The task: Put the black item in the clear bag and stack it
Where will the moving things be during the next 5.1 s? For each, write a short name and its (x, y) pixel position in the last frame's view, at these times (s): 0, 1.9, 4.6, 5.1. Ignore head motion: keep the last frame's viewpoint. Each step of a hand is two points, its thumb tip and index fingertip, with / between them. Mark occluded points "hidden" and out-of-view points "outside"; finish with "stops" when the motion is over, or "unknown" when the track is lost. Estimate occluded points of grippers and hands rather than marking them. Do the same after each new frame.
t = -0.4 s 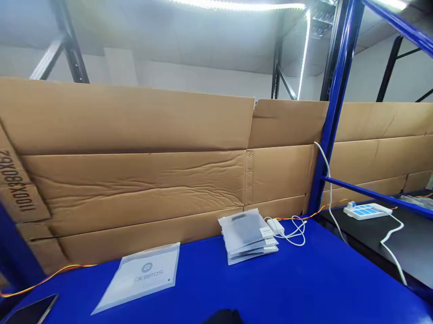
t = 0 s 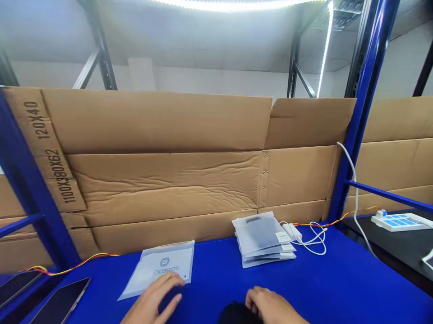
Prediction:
frosted clear zip bag with ROCKBROS logo: (162, 269) (193, 319) (222, 307) (246, 255)
black folded fabric item: (238, 315) (225, 317) hidden hidden
right hand: outside/(247, 317) outside/(223, 315) (235, 275)/(243, 289) unknown

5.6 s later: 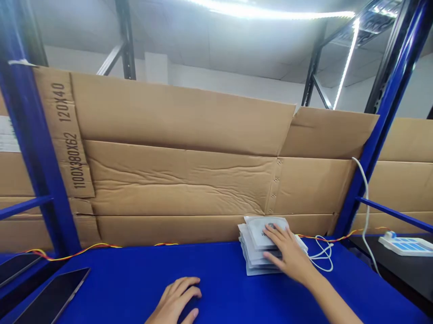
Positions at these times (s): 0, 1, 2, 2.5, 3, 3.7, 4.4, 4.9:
right hand: (270, 251)/(263, 229) outside/(217, 305) stops

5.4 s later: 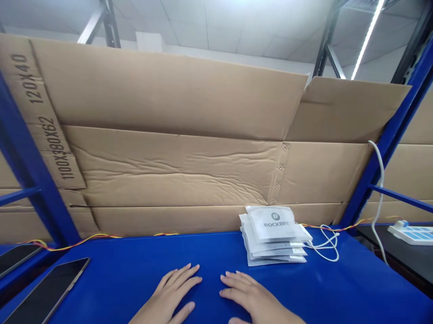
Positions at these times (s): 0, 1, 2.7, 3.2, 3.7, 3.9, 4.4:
frosted clear zip bag with ROCKBROS logo: (274, 222) (273, 222) (190, 311) (192, 309) (202, 313) (182, 305) (162, 276)
black folded fabric item: hidden hidden hidden hidden (233, 303) (244, 298) (243, 295)
left hand: (192, 303)/(203, 279) (192, 302)/(202, 280) (187, 279)/(180, 302) unknown
right hand: outside/(217, 294) (282, 243)/(276, 230) unknown

